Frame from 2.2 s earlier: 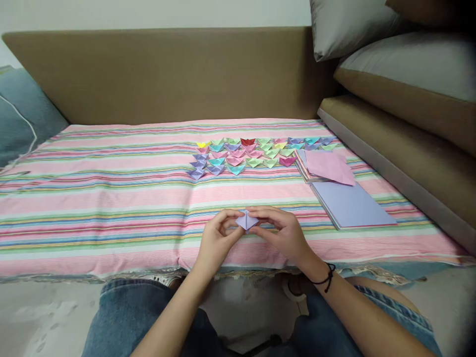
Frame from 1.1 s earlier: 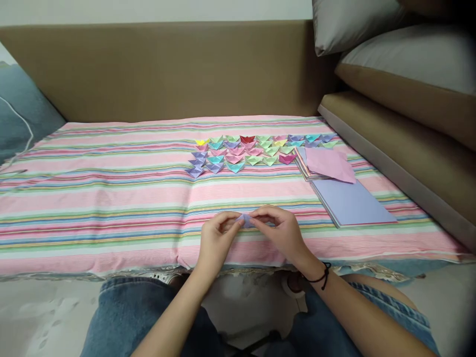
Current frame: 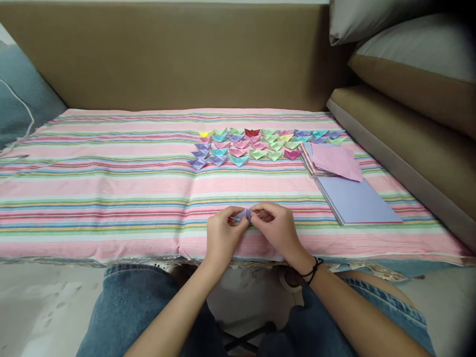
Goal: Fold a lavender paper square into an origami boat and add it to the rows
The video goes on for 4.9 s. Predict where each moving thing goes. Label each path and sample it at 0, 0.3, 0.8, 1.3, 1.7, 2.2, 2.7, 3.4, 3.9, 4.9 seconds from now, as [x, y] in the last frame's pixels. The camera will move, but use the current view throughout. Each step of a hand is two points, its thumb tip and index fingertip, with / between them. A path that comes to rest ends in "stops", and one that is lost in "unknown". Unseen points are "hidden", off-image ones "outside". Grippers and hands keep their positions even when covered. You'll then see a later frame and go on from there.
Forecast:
lavender origami paper boat: [247, 214] [248, 215] [249, 221] [247, 218] [249, 224] [250, 223] [248, 222] stops
left hand: [246, 216]/[246, 212] [245, 217]/[245, 213] [240, 220]/[251, 215] [244, 222]/[249, 214] [239, 224]/[248, 220] [245, 228]/[250, 229] [249, 231]/[247, 235] [247, 235]/[251, 232] [245, 237]/[252, 232] [240, 225]/[248, 222]
right hand: [253, 214]/[250, 214] [255, 214]/[252, 213] [261, 213]/[251, 210] [252, 218]/[247, 216] [258, 221]/[253, 223] [261, 222]/[255, 225] [260, 225]/[256, 228] [256, 230]/[250, 228] [254, 225]/[249, 226] [254, 225]/[250, 229]

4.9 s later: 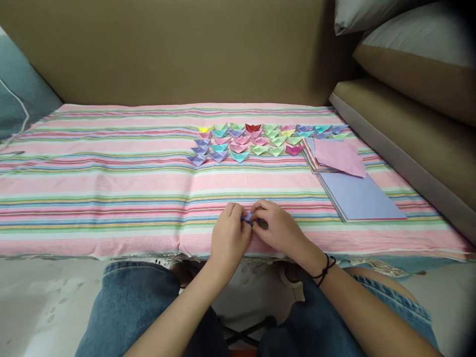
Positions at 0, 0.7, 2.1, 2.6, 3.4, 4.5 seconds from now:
lavender origami paper boat: [248, 217] [250, 218] [250, 206] [249, 207] [254, 206] [253, 209]
left hand: [241, 222]/[249, 218] [245, 226]/[254, 218] [242, 204]/[243, 198] [257, 224]/[248, 203] [254, 216]/[251, 204] [245, 212]/[255, 200]
right hand: [255, 222]/[251, 226] [252, 222]/[250, 225] [254, 209]/[254, 211] [251, 213]/[253, 216] stops

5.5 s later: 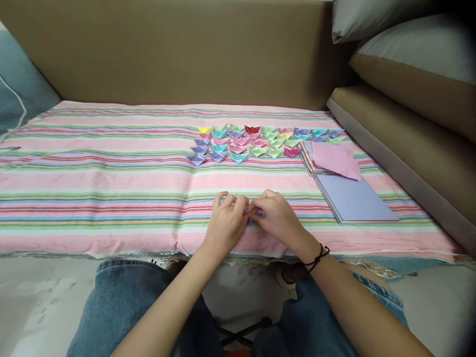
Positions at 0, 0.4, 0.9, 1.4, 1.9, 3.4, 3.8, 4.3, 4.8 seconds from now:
lavender origami paper boat: [251, 213] [249, 215] [250, 216] [251, 203] [242, 207] [243, 206] stops
left hand: [244, 210]/[250, 209] [245, 210]/[248, 204] [235, 211]/[241, 202] [251, 216]/[248, 198] [253, 216]/[244, 208] [243, 207]/[239, 209] [243, 205]/[240, 201] [244, 206]/[242, 201] [246, 207]/[244, 205]
right hand: [252, 212]/[249, 214] [253, 212]/[248, 214] [258, 212]/[251, 214] [255, 202]/[258, 200] [246, 211]/[249, 208] [248, 207]/[248, 205] stops

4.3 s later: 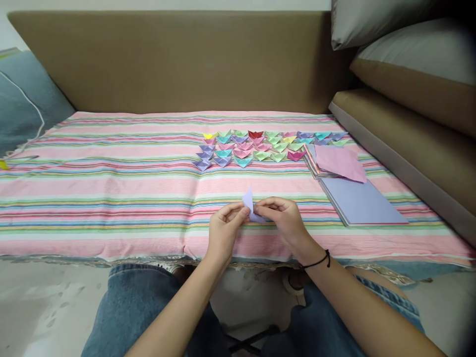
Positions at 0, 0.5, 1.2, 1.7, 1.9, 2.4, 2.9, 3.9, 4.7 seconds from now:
lavender origami paper boat: [251, 208] [251, 207] [252, 204] [252, 211] [251, 217] [255, 222] [257, 220] [254, 221] [249, 223]
left hand: [251, 209]/[248, 205] [252, 210]/[250, 208] [255, 213]/[250, 210] [251, 218]/[246, 201] [248, 222]/[252, 213] [252, 228]/[257, 219] [257, 224]/[258, 224] [245, 223]/[248, 215] [247, 229]/[252, 218]
right hand: [254, 208]/[256, 207] [255, 208]/[256, 206] [256, 205]/[258, 203] [258, 210]/[253, 213] [258, 216]/[252, 221] [265, 222]/[260, 214] [265, 225]/[258, 221] [264, 221]/[256, 218] [252, 223]/[249, 227]

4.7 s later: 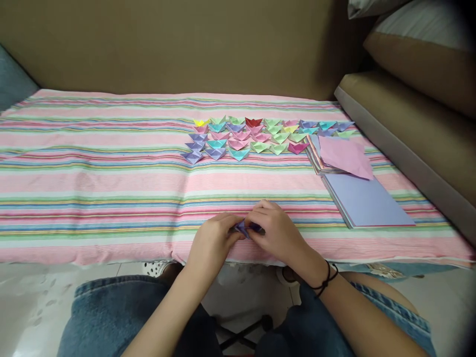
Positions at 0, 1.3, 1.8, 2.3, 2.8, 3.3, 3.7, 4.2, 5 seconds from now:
lavender origami paper boat: [244, 228] [239, 212] [265, 187] [253, 153] [253, 156] [251, 154] [257, 154] stops
pink paper square: [345, 157] [345, 157] [345, 157] [345, 157] [345, 157] [345, 157] [345, 157] [335, 148] [255, 213]
left hand: [242, 233]/[248, 221] [250, 224]/[244, 209] [241, 221]/[236, 206] [239, 220]/[238, 211] [237, 221]/[236, 214] [236, 219]/[237, 215] [238, 218]/[238, 214] [240, 210]/[240, 207] [236, 225]/[250, 222]
right hand: [248, 227]/[244, 231] [243, 216]/[241, 214] [268, 182]/[265, 181] [259, 149]/[253, 151] [258, 152]/[253, 153] [256, 152]/[251, 152] [301, 140]/[298, 138] [332, 168]/[327, 159] [272, 231]/[259, 225]

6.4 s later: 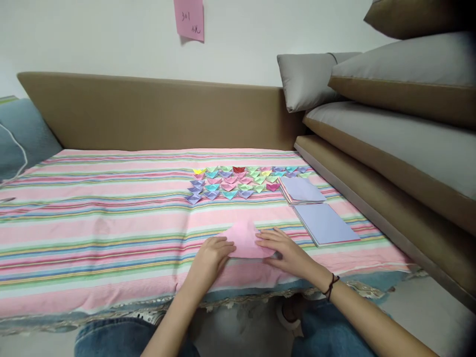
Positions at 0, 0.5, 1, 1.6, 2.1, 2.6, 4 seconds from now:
pink paper square: [245, 241] [237, 252] [236, 251] [240, 262] [236, 248] [238, 257] [250, 295]
left hand: [231, 252]/[239, 250] [220, 254]/[213, 270] [220, 255]/[215, 269] [213, 273]/[221, 258] [217, 254]/[213, 257] [232, 281]/[234, 267] [213, 296]/[223, 296]
right hand: [264, 262]/[254, 244] [255, 245]/[269, 255] [252, 248]/[256, 243] [262, 261]/[250, 251] [255, 247]/[257, 243] [256, 268]/[248, 264] [276, 275]/[264, 281]

